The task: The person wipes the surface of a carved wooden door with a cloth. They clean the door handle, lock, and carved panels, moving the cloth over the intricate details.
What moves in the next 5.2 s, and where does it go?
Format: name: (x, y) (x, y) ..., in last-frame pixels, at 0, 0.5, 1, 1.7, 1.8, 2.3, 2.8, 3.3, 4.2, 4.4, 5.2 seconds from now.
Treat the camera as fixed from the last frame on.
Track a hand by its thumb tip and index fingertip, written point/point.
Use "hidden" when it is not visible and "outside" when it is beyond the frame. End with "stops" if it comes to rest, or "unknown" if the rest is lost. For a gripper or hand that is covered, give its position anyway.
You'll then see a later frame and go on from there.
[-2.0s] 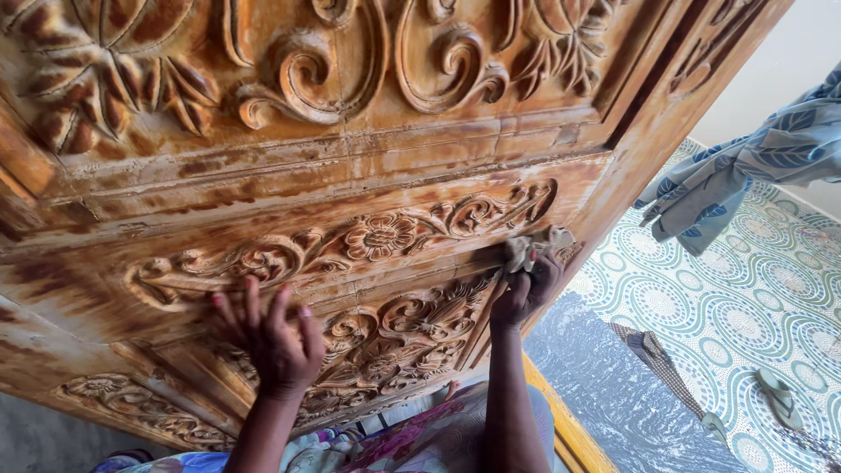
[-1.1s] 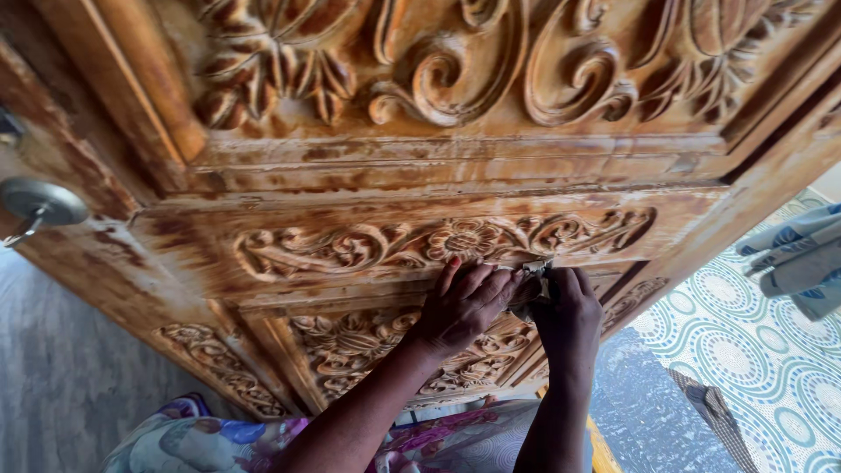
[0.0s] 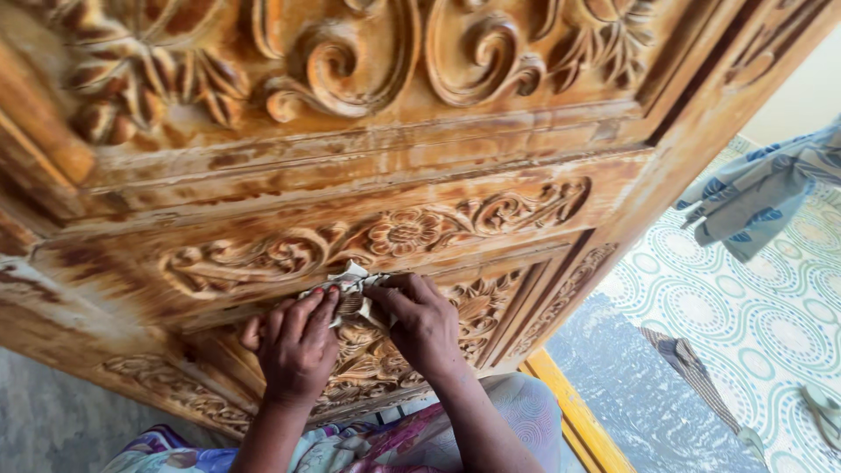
cream patterned cleaning cloth: (352, 292) (581, 243) (602, 251) (436, 273) (412, 279) (265, 317) (190, 342) (226, 388) (70, 238) (107, 232) (532, 170)
left hand: (321, 320)/(332, 290) (554, 255)/(557, 241) (582, 269)/(587, 257) (402, 297)/(412, 273) (376, 302)/(384, 279) (235, 331)/(239, 314) (207, 381)/(182, 372) (246, 404)/(236, 393) (107, 274)/(43, 266) (141, 288)/(84, 264) (497, 212)/(520, 175)
right hand: (376, 309)/(369, 289) (582, 257)/(589, 242) (582, 265)/(592, 250) (429, 274)/(451, 271) (407, 286)/(427, 278) (278, 342)/(266, 315) (201, 390)/(166, 373) (231, 419)/(208, 412) (109, 306)/(58, 282) (174, 285)/(141, 265) (542, 208)/(543, 184)

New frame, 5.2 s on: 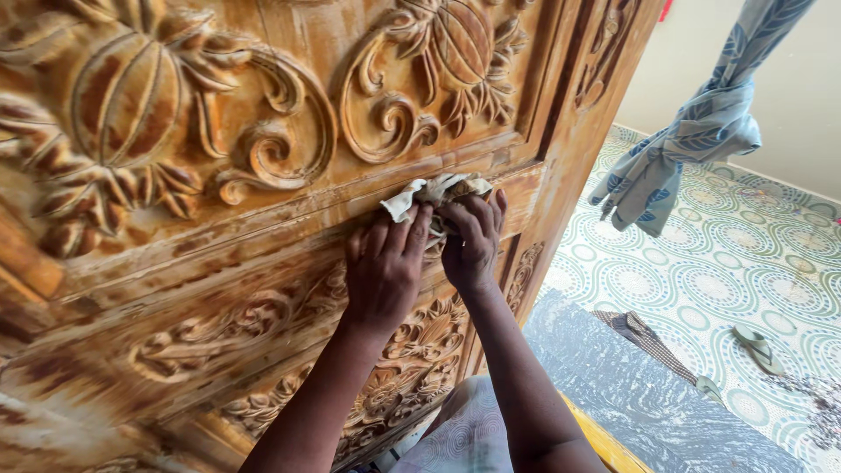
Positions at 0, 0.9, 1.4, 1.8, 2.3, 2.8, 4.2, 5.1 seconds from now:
cream patterned cleaning cloth: (436, 197) (388, 208) (100, 245) (112, 253) (512, 156) (344, 254) (347, 288) outside
left hand: (417, 237)/(425, 204) (235, 309)/(233, 285) (211, 337)/(195, 314) (206, 338)/(195, 317) (184, 329)/(175, 307) (194, 322)/(187, 302) (445, 340)/(447, 294) (3, 470)/outside
right hand: (455, 225)/(448, 207) (380, 239)/(393, 221) (90, 295)/(63, 279) (98, 303)/(62, 286) (499, 159)/(519, 150) (338, 277)/(334, 271) (402, 287)/(403, 263) (387, 295)/(393, 266)

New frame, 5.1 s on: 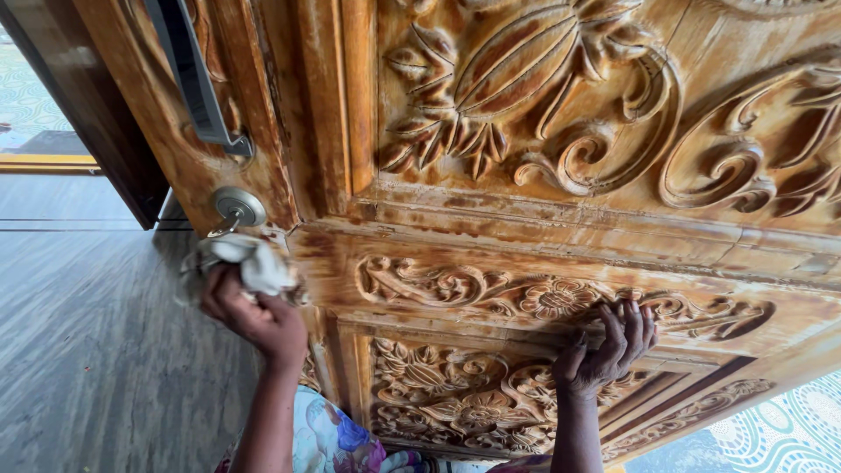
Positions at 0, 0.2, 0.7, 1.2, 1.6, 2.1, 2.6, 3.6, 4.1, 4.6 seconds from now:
cream patterned cleaning cloth: (243, 267) (238, 277) (465, 255) (490, 253) (334, 155) (535, 207) (460, 124) outside outside (560, 130)
left hand: (266, 283)/(246, 266) (259, 296)/(230, 277) (479, 284)/(491, 268) (497, 262)/(506, 251) (368, 183)/(366, 162) (497, 295)/(547, 229) (386, 223)/(380, 159) (442, 235)/(462, 196) (442, 233)/(457, 194) (438, 241)/(447, 199)
right hand: (583, 332)/(604, 308) (582, 329)/(602, 308) (585, 332)/(599, 307) (589, 329)/(596, 309) (584, 333)/(590, 308) (497, 319)/(512, 264) (427, 196)/(421, 167) outside outside (567, 78)/(588, 37)

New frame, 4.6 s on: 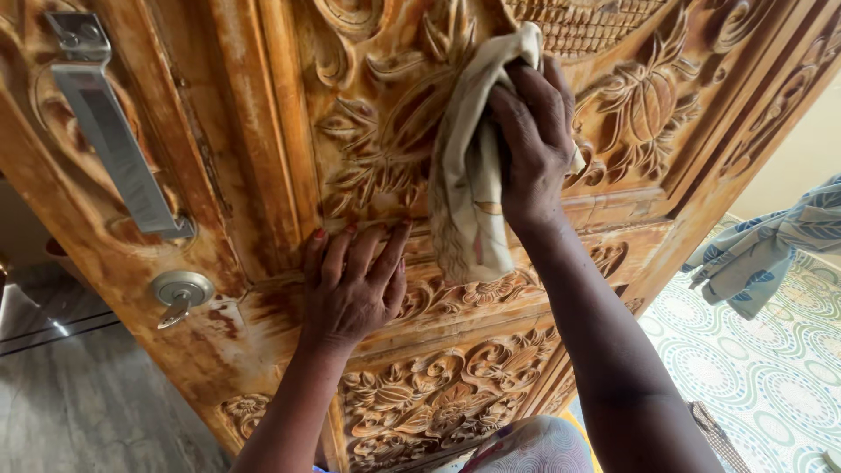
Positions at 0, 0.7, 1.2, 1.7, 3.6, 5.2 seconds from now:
cream patterned cleaning cloth: (480, 151) (181, 166) (125, 171) (167, 39) (62, 145) (90, 128)
left hand: (399, 260)/(402, 223) (386, 274)/(382, 245) (296, 230)/(187, 185) (276, 114)/(236, 61) outside (290, 194)/(198, 124)
right hand: (473, 113)/(485, 84) (198, 97)/(138, 68) (234, 185)/(161, 108) (294, 138)/(281, 33) unknown

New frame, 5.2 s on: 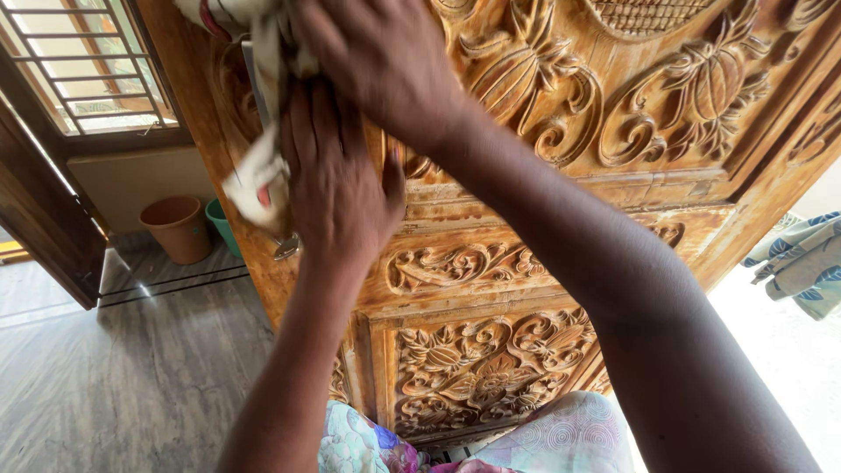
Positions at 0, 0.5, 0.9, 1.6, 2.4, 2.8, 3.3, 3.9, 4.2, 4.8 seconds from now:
cream patterned cleaning cloth: (263, 85) (335, 237) (343, 251) (350, 232) (326, 275) (381, 291) (392, 256) (525, 237) (395, 244) (516, 204)
left hand: (393, 151)/(337, 86) (369, 302)/(345, 278) (353, 306)/(324, 279) (391, 297)/(345, 243) (353, 320)/(343, 306) (374, 303)/(346, 268) (387, 293)/(362, 255) (387, 256)/(385, 240) (396, 258)/(374, 239) (514, 218)/(518, 186)
right hand: (316, 45)/outside (386, 272)/(375, 255) (382, 322)/(365, 276) (397, 276)/(381, 242) (391, 327)/(368, 297) (421, 316)/(414, 295) (375, 296)/(382, 254) (504, 240)/(531, 221) (405, 273)/(405, 256) (508, 234)/(527, 218)

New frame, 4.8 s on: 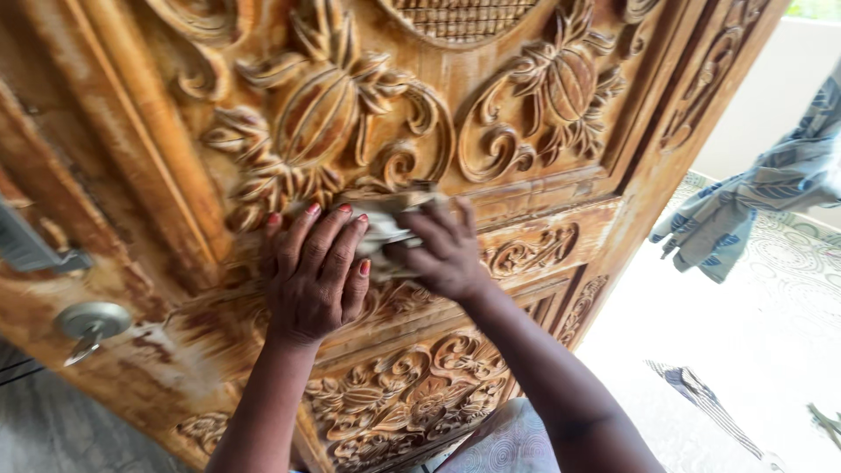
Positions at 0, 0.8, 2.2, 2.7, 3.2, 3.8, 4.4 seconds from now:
cream patterned cleaning cloth: (384, 230) (575, 201) (535, 250) (523, 247) (362, 288) (320, 300) (275, 337)
left hand: (363, 257)/(361, 219) (374, 253)/(369, 217) (516, 292)/(523, 255) (508, 277)/(523, 247) (364, 302)/(375, 286) (354, 314)/(340, 305) (307, 334)/(264, 319)
right hand: (383, 265)/(397, 244) (546, 228)/(590, 208) (526, 275)/(521, 284) (540, 269)/(548, 263) (431, 330)/(424, 305) (424, 306)/(419, 283) (421, 319)/(417, 293)

